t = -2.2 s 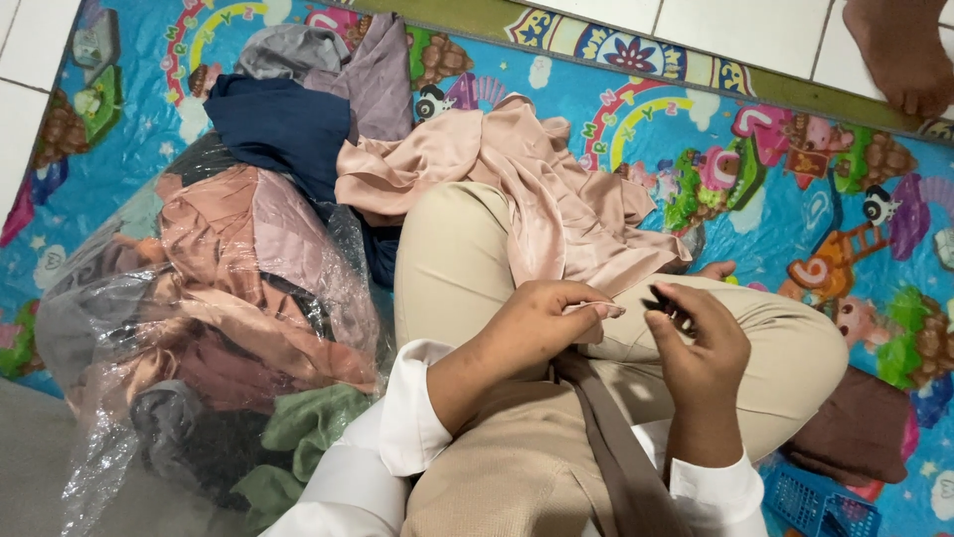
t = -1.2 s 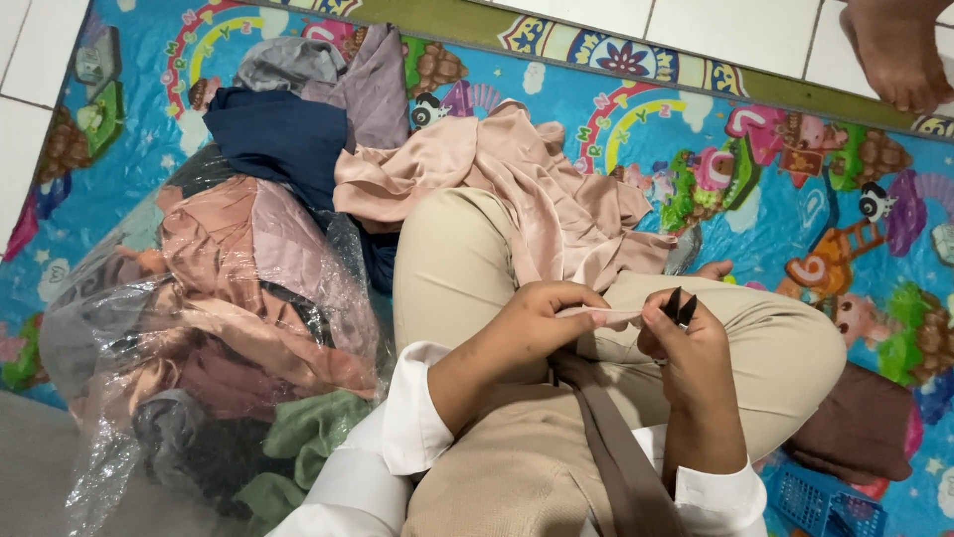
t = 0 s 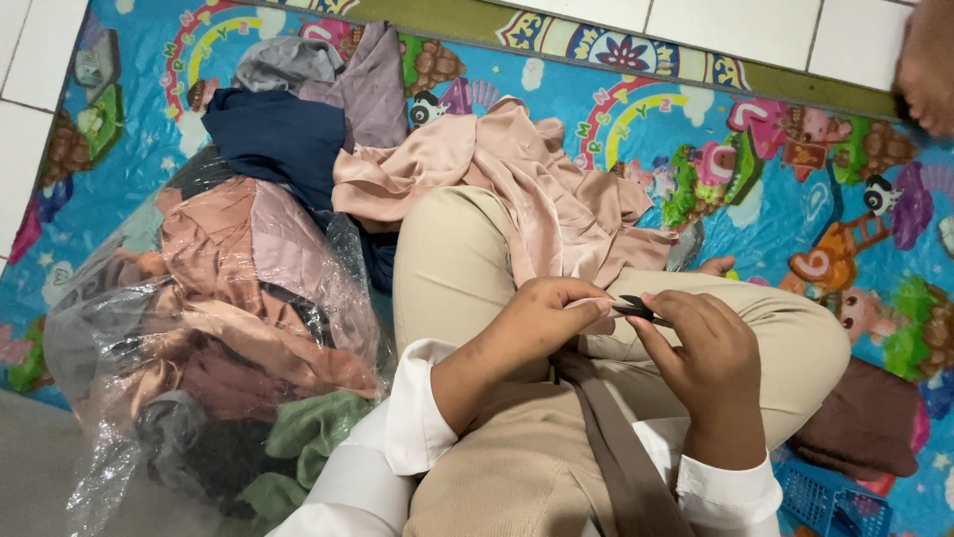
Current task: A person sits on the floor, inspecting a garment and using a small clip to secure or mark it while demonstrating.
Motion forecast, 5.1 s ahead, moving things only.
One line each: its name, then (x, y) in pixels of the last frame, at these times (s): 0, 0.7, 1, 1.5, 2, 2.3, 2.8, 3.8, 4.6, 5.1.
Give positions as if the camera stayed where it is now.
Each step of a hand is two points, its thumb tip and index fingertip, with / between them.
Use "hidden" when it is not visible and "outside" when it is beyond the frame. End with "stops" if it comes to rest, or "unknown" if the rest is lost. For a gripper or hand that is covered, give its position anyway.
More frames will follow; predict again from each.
small black thread snips: (639, 309) (634, 306) (651, 306) (668, 310) (671, 309) (640, 307) (633, 303) (625, 301) (667, 291) (691, 294)
right hand: (634, 313)/(647, 300) (636, 307)/(643, 302) (628, 311)/(645, 293) (642, 314)/(667, 296) (639, 314)/(664, 294) (632, 313)/(645, 293) (632, 306)/(640, 295) (629, 304)/(636, 296) (645, 294)/(669, 278) (659, 292)/(689, 277)

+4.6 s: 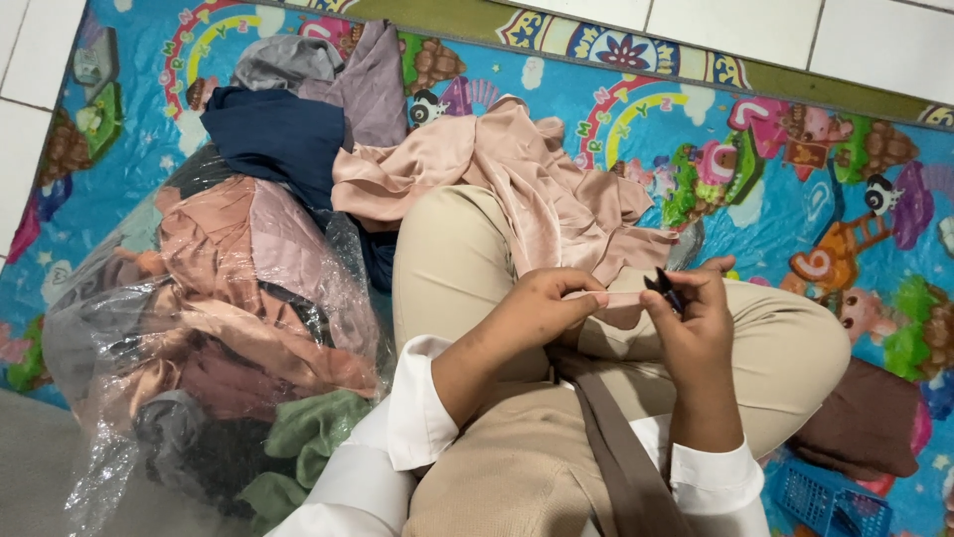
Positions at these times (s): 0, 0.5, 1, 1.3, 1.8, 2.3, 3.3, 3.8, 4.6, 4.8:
small black thread snips: (668, 291) (692, 294) (635, 299) (629, 297) (622, 298) (634, 305) (640, 304) (629, 300) (630, 304) (642, 306)
right hand: (646, 293)/(670, 278) (659, 292)/(690, 276) (625, 304)/(638, 287) (626, 303)/(637, 291) (624, 302)/(635, 293) (612, 311)/(635, 293) (622, 310)/(638, 291) (624, 304)/(636, 291) (610, 309)/(628, 293) (617, 312)/(641, 295)

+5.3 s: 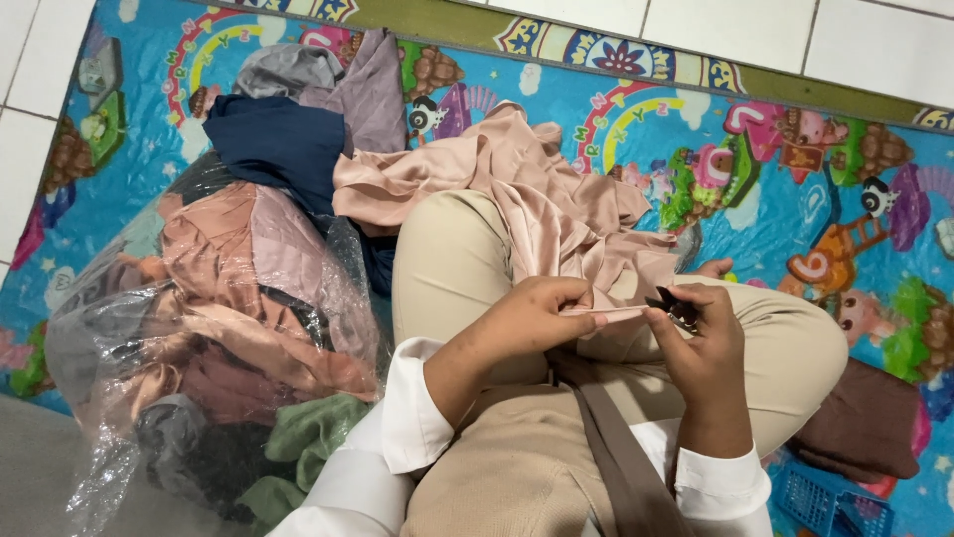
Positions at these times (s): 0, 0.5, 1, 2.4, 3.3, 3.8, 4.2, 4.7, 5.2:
small black thread snips: (674, 309) (650, 309) (631, 303) (652, 306) (640, 309) (625, 304) (621, 304) (627, 313) (672, 306)
left hand: (593, 329)/(581, 325) (591, 307)/(605, 308) (598, 304)/(609, 302) (597, 319)/(605, 317) (589, 309)/(599, 307) (587, 312)/(598, 306) (590, 312)/(601, 305) (597, 317)/(608, 313) (588, 323)/(588, 313)
right hand: (647, 309)/(673, 293) (623, 312)/(645, 294) (621, 308)/(635, 292) (631, 311)/(654, 296) (617, 313)/(635, 295) (615, 310)/(629, 294) (620, 308)/(628, 297) (609, 318)/(626, 299) (652, 312)/(673, 295)

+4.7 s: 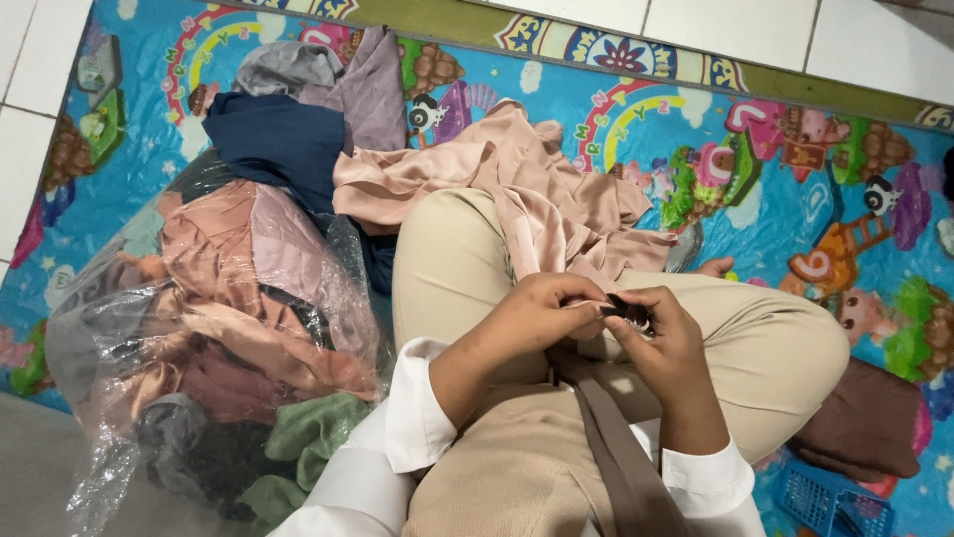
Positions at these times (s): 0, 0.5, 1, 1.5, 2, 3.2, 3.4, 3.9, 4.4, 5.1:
small black thread snips: (628, 312) (672, 306) (675, 304) (634, 306) (627, 301) (648, 303) (663, 305) (702, 299) (690, 299) (624, 301)
left hand: (598, 316)/(608, 312) (588, 322)/(589, 313) (588, 320)/(598, 313) (591, 310)/(606, 307) (594, 312)/(609, 307) (594, 323)/(607, 315) (591, 322)/(600, 313) (582, 318)/(582, 306) (586, 310)/(600, 308) (592, 311)/(607, 302)
right hand: (609, 317)/(626, 298) (652, 311)/(674, 294) (651, 309)/(675, 293) (616, 312)/(634, 290) (620, 306)/(631, 293) (635, 316)/(651, 297) (649, 317)/(667, 298) (688, 308)/(713, 294) (656, 297)/(685, 281) (620, 306)/(632, 291)

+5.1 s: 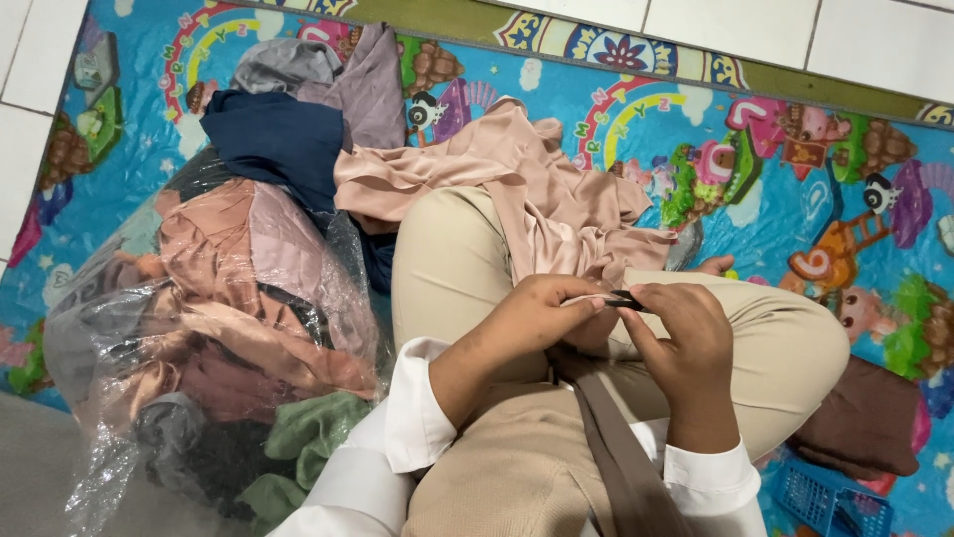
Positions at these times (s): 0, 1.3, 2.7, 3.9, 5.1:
small black thread snips: (625, 300) (637, 308) (669, 300) (622, 299) (659, 301)
right hand: (621, 305)/(632, 290) (621, 316)/(634, 298) (644, 304)/(667, 288) (622, 303)/(629, 293) (638, 308)/(660, 292)

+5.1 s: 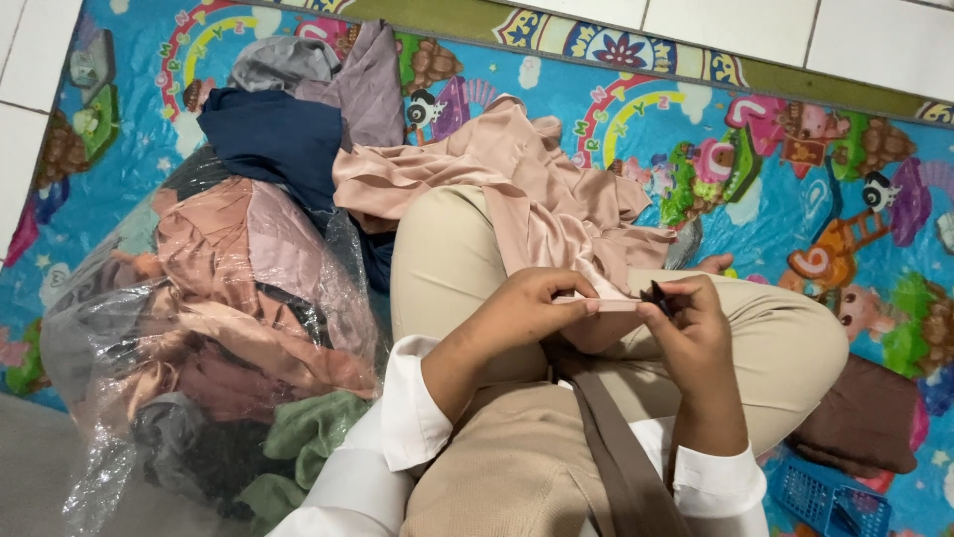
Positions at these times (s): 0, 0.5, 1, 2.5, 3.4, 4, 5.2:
small black thread snips: (659, 300) (683, 297) (623, 297) (617, 299) (686, 302) (642, 302) (610, 298)
right hand: (637, 307)/(659, 291) (664, 303)/(691, 290) (614, 304)/(627, 286) (610, 302)/(620, 287) (673, 305)/(683, 289) (616, 306)/(638, 289) (613, 303)/(620, 293)

